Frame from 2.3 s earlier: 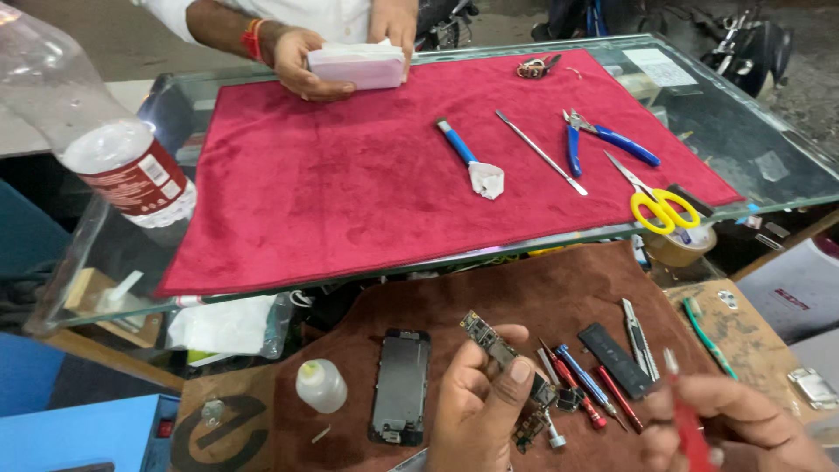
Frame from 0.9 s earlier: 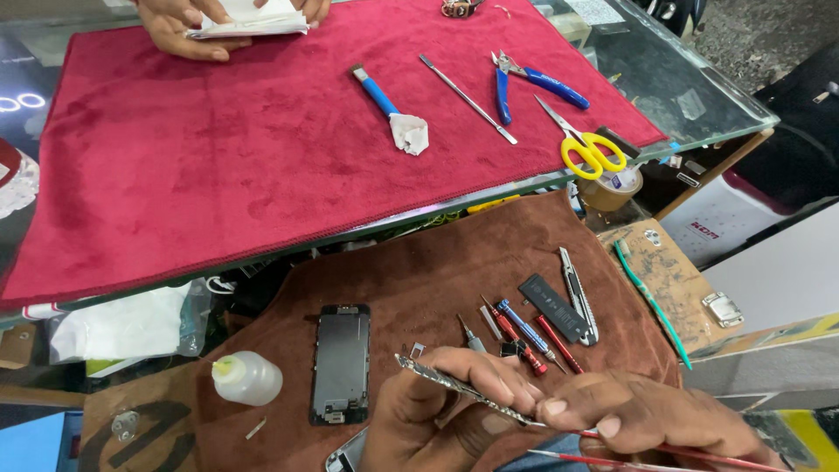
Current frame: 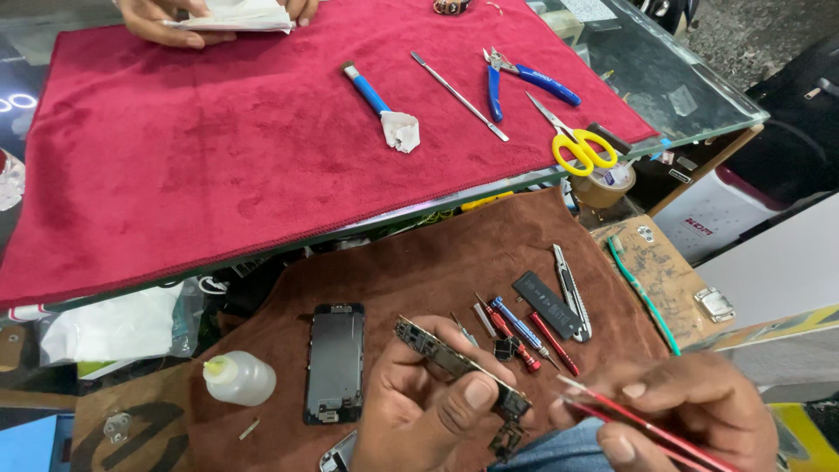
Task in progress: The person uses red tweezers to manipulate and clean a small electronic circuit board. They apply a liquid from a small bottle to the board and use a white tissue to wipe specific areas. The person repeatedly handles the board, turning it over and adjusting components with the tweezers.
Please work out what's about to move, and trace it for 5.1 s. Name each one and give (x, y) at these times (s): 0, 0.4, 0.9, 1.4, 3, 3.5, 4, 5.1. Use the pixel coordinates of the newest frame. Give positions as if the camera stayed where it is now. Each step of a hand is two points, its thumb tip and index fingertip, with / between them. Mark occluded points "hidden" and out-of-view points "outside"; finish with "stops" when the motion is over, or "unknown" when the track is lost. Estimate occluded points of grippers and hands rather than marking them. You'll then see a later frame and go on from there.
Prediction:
small phone circuit board: (461, 367) (462, 382) (460, 388) (461, 385) hidden (407, 319) (415, 365) (492, 376)
red tweezers: (642, 426) (573, 451) (559, 448) (558, 457) outside (600, 336) (509, 427) hidden
left hand: (478, 381)/(466, 343) (498, 409)/(481, 374) (500, 411)/(479, 379) (497, 417)/(482, 386) (357, 93)/(361, 68) (423, 335)/(422, 311) (439, 387)/(437, 368) (528, 397)/(520, 401)
right hand: (615, 427)/(643, 399) outside/(590, 456) (594, 451)/(572, 427) outside/(577, 447) outside (566, 330)/(557, 292) (568, 433)/(545, 414) (576, 465)/(554, 425)

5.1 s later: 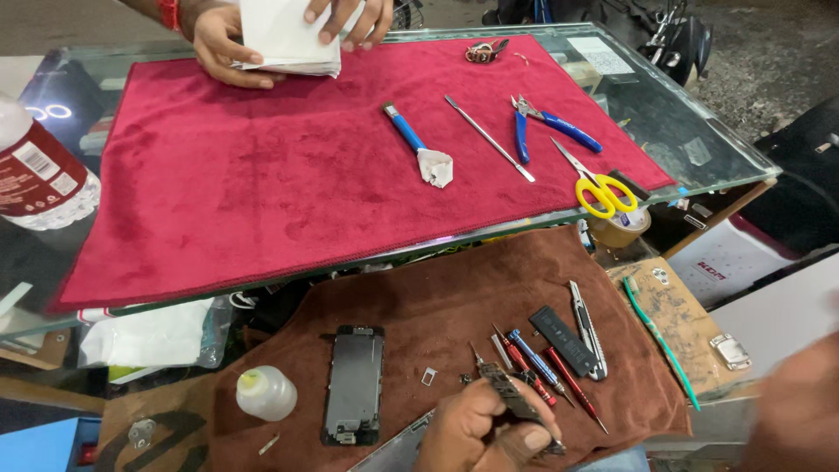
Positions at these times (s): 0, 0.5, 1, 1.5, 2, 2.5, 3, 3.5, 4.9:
small phone circuit board: (514, 400) (444, 404) (459, 423) (466, 426) (465, 427) (467, 406) (374, 339) (374, 331) (452, 400)
red tweezers: hidden (556, 455) hidden hidden hidden (658, 468) (423, 295) (424, 280) hidden
left hand: (551, 423)/(542, 427) (475, 420)/(466, 404) (491, 432)/(478, 415) (495, 436)/(482, 420) (497, 445)/(480, 427) (483, 426)/(484, 411) (393, 355)/(386, 325) (382, 346)/(384, 323) (476, 414)/(471, 397)
right hand: outside/(574, 454) outside/(583, 451) outside/(551, 440) (576, 453)/outside outside/(567, 459) outside/(615, 465) (442, 302)/(433, 287) (436, 287)/(429, 276) (579, 455)/(573, 432)

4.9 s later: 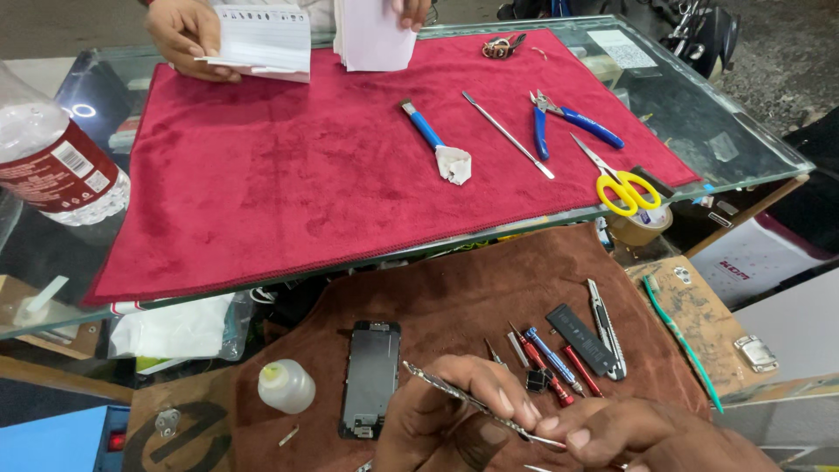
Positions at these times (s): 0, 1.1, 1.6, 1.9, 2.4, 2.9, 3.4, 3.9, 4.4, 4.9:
small phone circuit board: (478, 405) (474, 407) (478, 408) (481, 420) (474, 414) (484, 412) (515, 407) (480, 394) (522, 413) (515, 411)
red tweezers: hidden hidden hidden hidden hidden hidden hidden (639, 424) (600, 441) (598, 453)
left hand: (504, 420)/(498, 403) (510, 415)/(506, 409) (495, 419)/(502, 406) (494, 434)/(505, 412) (477, 446)/(505, 418) (516, 422)/(512, 409) (546, 428)/(545, 408) (510, 406)/(494, 382) (537, 411)/(520, 416) (530, 407)/(507, 406)
right hand: (606, 463)/(599, 440) (645, 460)/(607, 434) (592, 454)/(570, 435) (593, 463)/(577, 442) (595, 463)/(587, 443) (582, 452)/(579, 427) (654, 469)/(634, 455) (589, 387)/(590, 393) (554, 405)/(571, 380) (538, 398)/(562, 394)

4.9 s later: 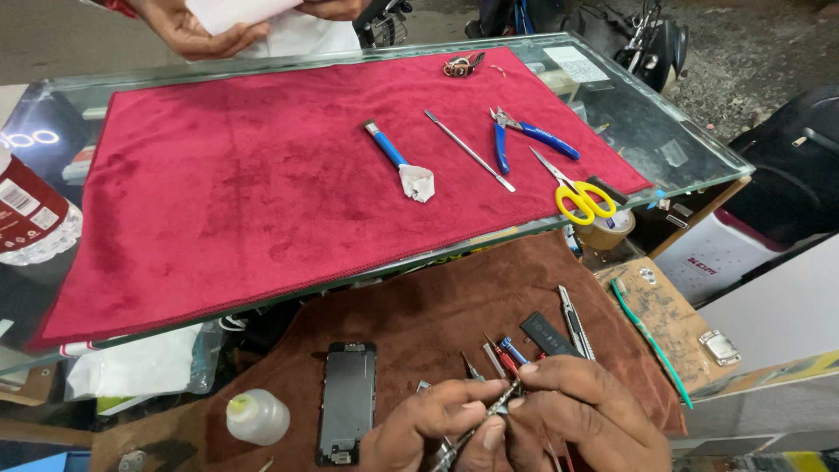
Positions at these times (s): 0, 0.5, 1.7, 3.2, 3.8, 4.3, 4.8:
small phone circuit board: (480, 420) (448, 400) (459, 401) (449, 386) (483, 388) (490, 385) (481, 369)
red tweezers: (558, 456) (543, 413) (553, 451) (542, 451) (569, 428) (546, 454) (574, 431)
left hand: (495, 414)/(472, 415) (418, 379)/(444, 390) (449, 382)/(475, 375) (439, 361)/(449, 365) (484, 401)/(479, 387) (475, 401)/(506, 394) (480, 388)/(475, 355)
right hand: (502, 405)/(523, 400) (488, 413)/(501, 404) (493, 428)/(496, 399) (481, 426)/(481, 406) (515, 371)/(530, 360) (488, 403)/(510, 391) (510, 400)/(500, 369)

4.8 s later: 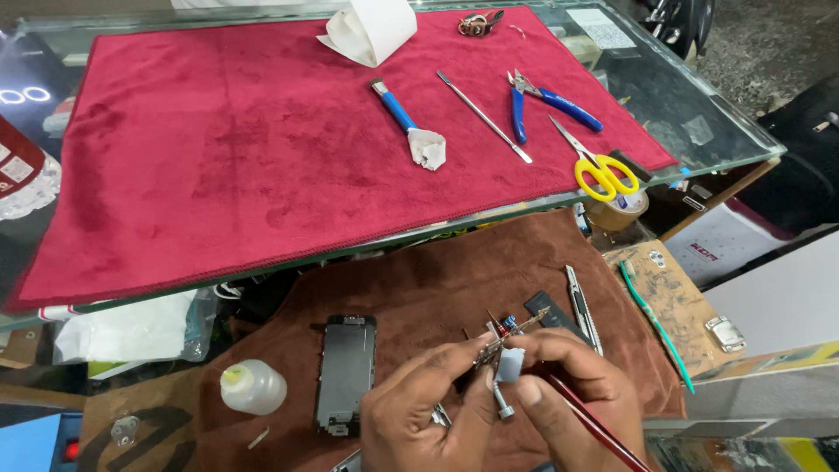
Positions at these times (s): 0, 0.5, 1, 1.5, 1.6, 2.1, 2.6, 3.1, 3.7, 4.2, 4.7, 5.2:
small phone circuit board: (496, 351) (502, 378) (505, 366) (508, 372) (507, 375) (498, 372) (487, 372) (496, 365) (476, 358) (458, 353) (464, 358) (483, 378)
red tweezers: (590, 420) (582, 424) (562, 424) (562, 434) (554, 437) (546, 433) (543, 437) (554, 428) (547, 437) (543, 437) (546, 437) (606, 431)
left hand: (496, 372)/(492, 337) (490, 365)/(494, 349) (498, 361)/(500, 351) (494, 364)/(498, 359) (493, 363)/(495, 359) (482, 355)/(486, 351) (471, 347)/(476, 349) (473, 355)/(483, 344) (470, 349)/(466, 336) (454, 341)/(453, 334) (459, 345)/(453, 335) (469, 356)/(473, 344)
right hand: (524, 385)/(514, 352) (513, 381)/(515, 368) (511, 369)/(523, 352) (509, 377)/(525, 371) (509, 377)/(523, 375) (501, 379)/(515, 375) (505, 384)/(516, 378) (501, 394)/(526, 359) (494, 379)/(501, 376) (484, 389)/(489, 387) (487, 386)/(496, 389) (525, 401)/(521, 388)

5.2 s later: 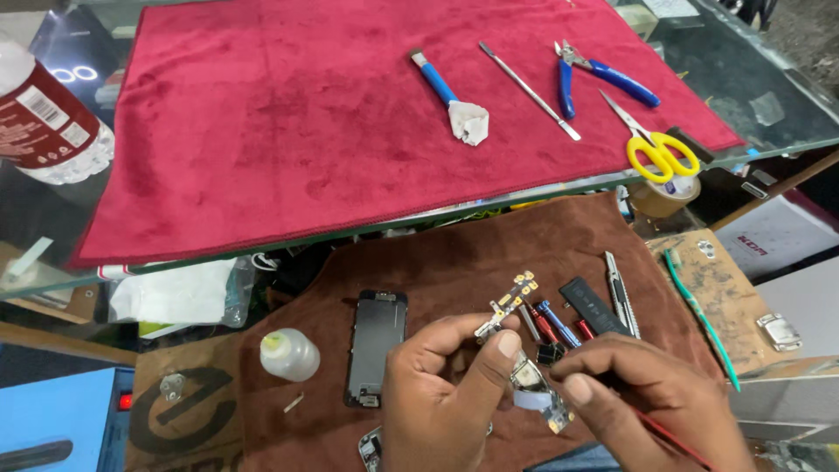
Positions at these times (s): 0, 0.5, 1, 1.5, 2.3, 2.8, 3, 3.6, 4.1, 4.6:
small phone circuit board: (522, 361) (526, 358) (534, 351) (510, 338) (559, 355) (537, 323) (503, 325) (507, 341) (512, 354) (518, 358)
red tweezers: (649, 423) (626, 436) (655, 420) (653, 421) (598, 430) (623, 440) (670, 403) (594, 403) (570, 408) (555, 406)
left hand: (508, 337)/(511, 326) (527, 342)/(530, 324) (531, 342)/(532, 329) (510, 329)/(508, 310) (538, 385)/(528, 371) (522, 349)/(498, 338) (524, 347)/(497, 299) (479, 315)/(525, 302) (480, 323)/(545, 314) (484, 327)/(548, 321)
right hand: (562, 388)/(558, 374) (552, 405)/(559, 381) (554, 378)/(547, 379) (558, 376)/(538, 392) outside/(646, 457) outside/(632, 465) (633, 420)/(631, 378) (606, 423)/(613, 354) (574, 432)/(573, 380) (565, 433)/(551, 386)

